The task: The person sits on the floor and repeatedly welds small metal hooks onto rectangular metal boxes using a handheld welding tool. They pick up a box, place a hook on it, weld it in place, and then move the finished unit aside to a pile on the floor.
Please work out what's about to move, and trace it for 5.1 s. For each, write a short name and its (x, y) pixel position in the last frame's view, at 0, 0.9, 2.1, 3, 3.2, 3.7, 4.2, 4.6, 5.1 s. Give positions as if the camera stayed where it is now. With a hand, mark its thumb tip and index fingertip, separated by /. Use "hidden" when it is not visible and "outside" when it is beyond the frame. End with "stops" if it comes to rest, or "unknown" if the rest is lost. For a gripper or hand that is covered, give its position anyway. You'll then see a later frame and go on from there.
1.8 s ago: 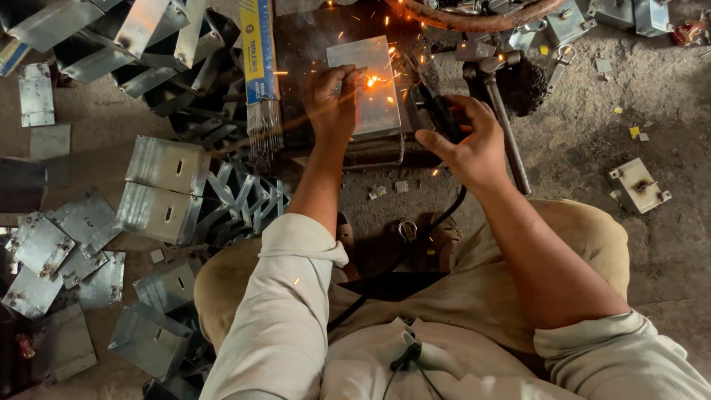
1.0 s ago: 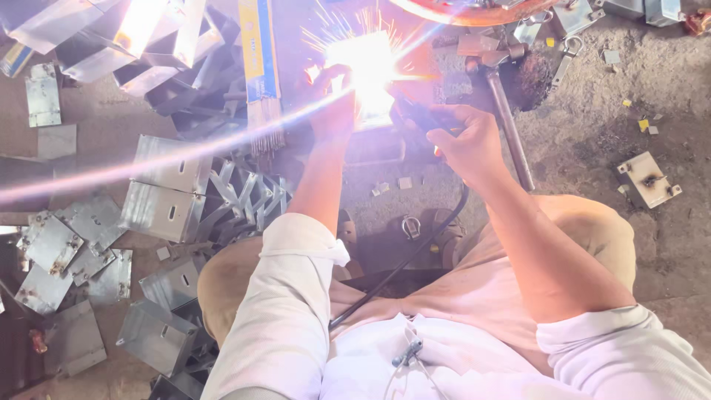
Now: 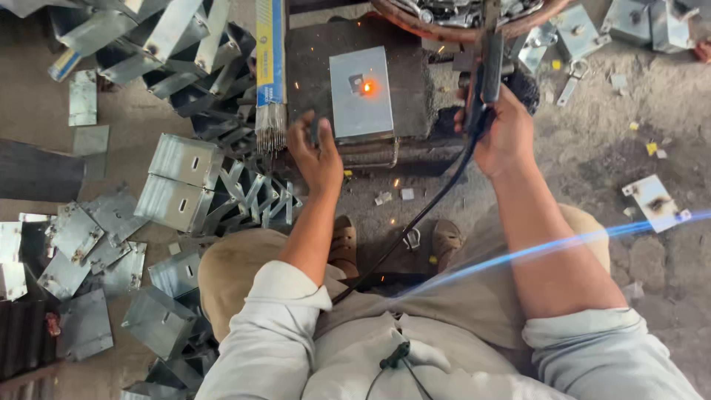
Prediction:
black welding electrode holder: (487, 72) (476, 180) (471, 165) (461, 176) (452, 181) (455, 179) (441, 187) (433, 194) (495, 178)
metal box with attached ring hook: (361, 92) (361, 92) (361, 92) (361, 92) (361, 92) (361, 92) (361, 92) (361, 92) (321, 117)
thin welding rod: hidden hidden (237, 197) (385, 192) (392, 198) (396, 196) (356, 157) (346, 140) (483, 96)
left hand: (324, 124)/(312, 115) (262, 143)/(255, 149) (243, 255)/(230, 254) (363, 219)/(367, 206) (371, 219)/(374, 206) (373, 218)/(382, 204) (290, 179)/(293, 174) (287, 141)/(276, 135) (361, 148)/(295, 131)
right hand: (491, 92)/(474, 83) (471, 187)/(487, 158) (455, 181)/(477, 153) (441, 192)/(465, 164) (437, 200)/(453, 172) (439, 198)/(458, 169) (443, 185)/(436, 165) (436, 189)/(424, 185) (506, 163)/(498, 168)

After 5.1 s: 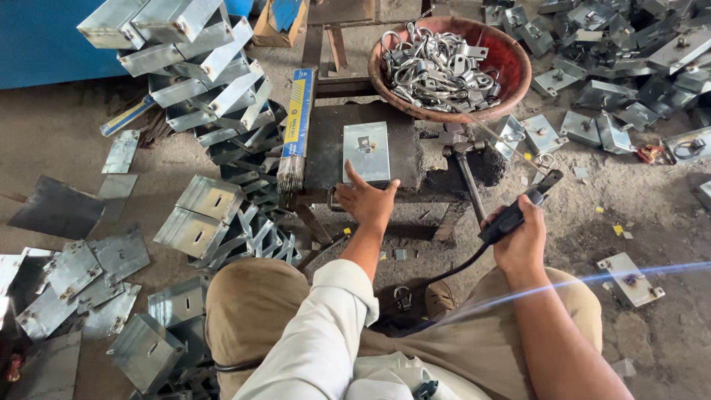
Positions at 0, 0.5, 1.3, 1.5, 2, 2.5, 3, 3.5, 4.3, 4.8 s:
black welding electrode holder: (515, 211) (528, 209) (534, 203) (528, 204) (518, 206) (516, 203) (508, 203) (514, 199) (519, 194) (515, 191)
metal box with attached ring hook: (367, 152) (362, 144) (380, 154) (382, 150) (378, 147) (377, 145) (375, 141) stops
thin welding rod: (505, 142) (513, 130) (470, 151) (469, 149) (458, 152) (458, 148) (453, 154) (456, 152) stops
left hand: (397, 181)/(344, 161) (326, 179)/(380, 176) (347, 185)/(340, 135) (347, 184)/(340, 131) (343, 181)/(338, 126) (343, 180)/(335, 126) (337, 177)/(332, 124) (336, 179)/(330, 125) stops
right hand: (526, 198)/(518, 203) (538, 199)/(530, 199) (512, 212)/(534, 196) (506, 210)/(531, 189) (504, 207)/(513, 200) (490, 213)/(515, 196) (484, 218)/(507, 198) (495, 207)/(510, 193) (499, 204)/(514, 186) (497, 202)/(510, 185)

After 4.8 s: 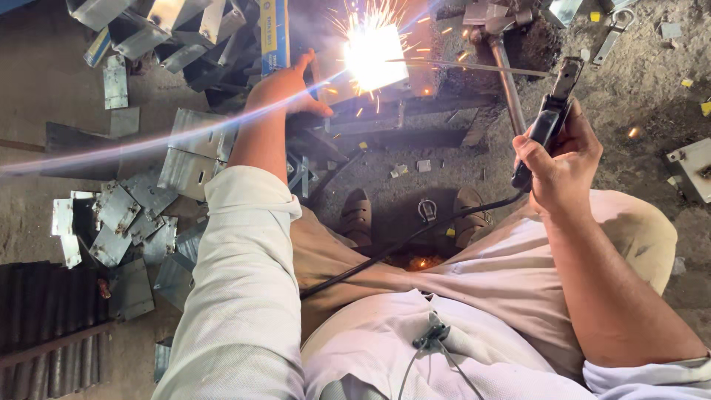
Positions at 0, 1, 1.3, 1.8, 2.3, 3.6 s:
black welding electrode holder: (548, 122) (299, 242) (300, 229) (295, 218) stops
metal box with attached ring hook: (360, 67) (318, 92) stops
thin welding rod: (469, 66) (275, 155) (281, 154) (280, 153) (278, 149) (273, 148)
left hand: (324, 119)/(306, 49) (246, 109)/(243, 106) (249, 113)/(241, 109) (241, 110)/(229, 105) (246, 107)/(237, 103) (243, 110)/(235, 108)
right hand: (521, 139)/(541, 113) (297, 259)/(288, 216) (295, 244)/(290, 205) (294, 238)/(289, 198) stops

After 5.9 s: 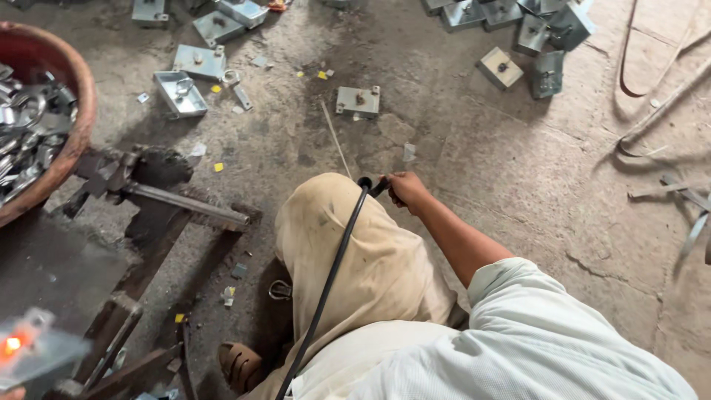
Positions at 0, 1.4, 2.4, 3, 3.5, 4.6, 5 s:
slotted rectangular metal box: hidden hidden outside (144, 342) (149, 311) (145, 331) (145, 331)
thin welding rod: (336, 139) hidden hidden (319, 176) stops
metal ring hook with flat tab: hidden hidden hidden hidden hidden (63, 208) (96, 314)
right hand: (384, 174)/(389, 188) (216, 210)/(215, 203) (204, 262)/(208, 259) (216, 255)/(212, 246) (214, 248)/(207, 237) (199, 277)/(188, 239) (218, 227)/(209, 183)

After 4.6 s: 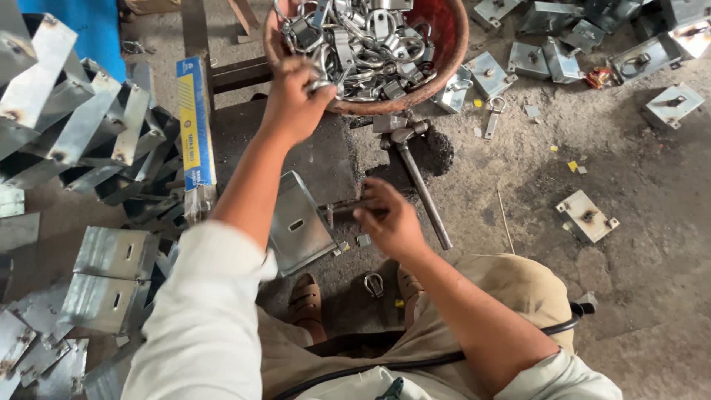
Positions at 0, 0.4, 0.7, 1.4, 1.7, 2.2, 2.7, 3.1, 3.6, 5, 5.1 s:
slotted rectangular metal box: (295, 224) (295, 224) (295, 224) (295, 224) (295, 224) (295, 224) (282, 204) (198, 203) (244, 193) (226, 190) (226, 190)
metal ring hook with flat tab: (320, 87) (279, 180) (278, 188) (294, 186) (294, 185) (300, 186) (297, 179) (225, 150) (270, 168) (269, 150) (268, 150)
metal-handled hammer: (418, 180) (418, 180) (411, 156) (353, 161) (432, 343) (213, 253) (278, 254) (331, 203) (348, 218) (225, 313) (225, 313)
left hand: (332, 90)/(320, 85) (278, 160)/(282, 157) (271, 166)/(272, 161) (286, 166)/(285, 163) (287, 164)/(288, 163) (290, 169)/(284, 160) (279, 167)/(277, 162) (251, 183)/(248, 190) (277, 169)/(268, 159) (263, 146)/(245, 143) (263, 145)/(239, 140)
right hand: (354, 214)/(368, 179) (391, 185)/(417, 149) (425, 188)/(435, 161) (417, 194)/(421, 181) (427, 246)/(424, 225) (371, 244)/(374, 230) (374, 239)/(381, 222) (420, 196)/(424, 168) (425, 199)/(439, 169) unknown

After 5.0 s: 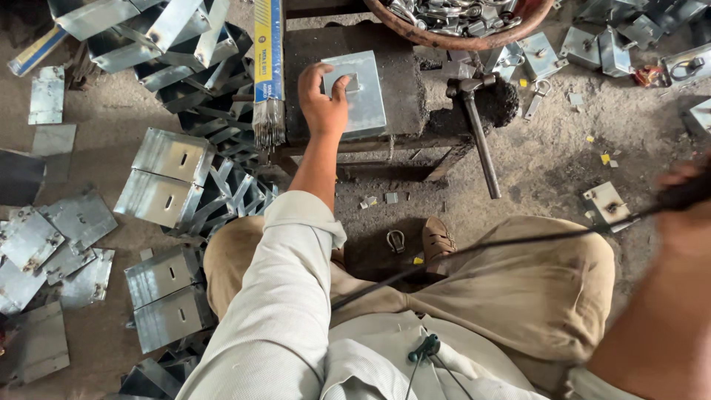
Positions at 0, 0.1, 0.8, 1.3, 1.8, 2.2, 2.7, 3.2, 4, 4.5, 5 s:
black welding electrode holder: hidden (616, 183) (478, 191) (465, 186) (459, 185) (459, 186) (500, 176) (501, 176) (511, 174) (517, 172) (510, 169)
slotted rectangular metal box: (353, 94) (353, 94) (353, 94) (353, 94) (353, 94) (353, 94) (353, 94) (353, 94) (334, 95) (331, 75) (357, 102)
thin welding rod: hidden hidden (422, 118) (424, 125) (415, 122) (412, 122) (478, 98) (479, 88) (498, 91) (499, 86) (464, 90)
metal ring hook with flat tab: (350, 82) (349, 82) (344, 78) hidden hidden hidden (344, 81) (341, 84) (333, 85) (336, 74) (351, 99)
left hand: (343, 78)/(329, 70) (343, 77)/(324, 65) (339, 71)/(305, 59) (338, 68)/(300, 58) (334, 68)/(298, 61) (336, 69)/(300, 62) (334, 72)/(300, 60) (326, 79)/(293, 75) (293, 128)/(350, 120) (293, 118)/(327, 101) (315, 141)/(305, 76)

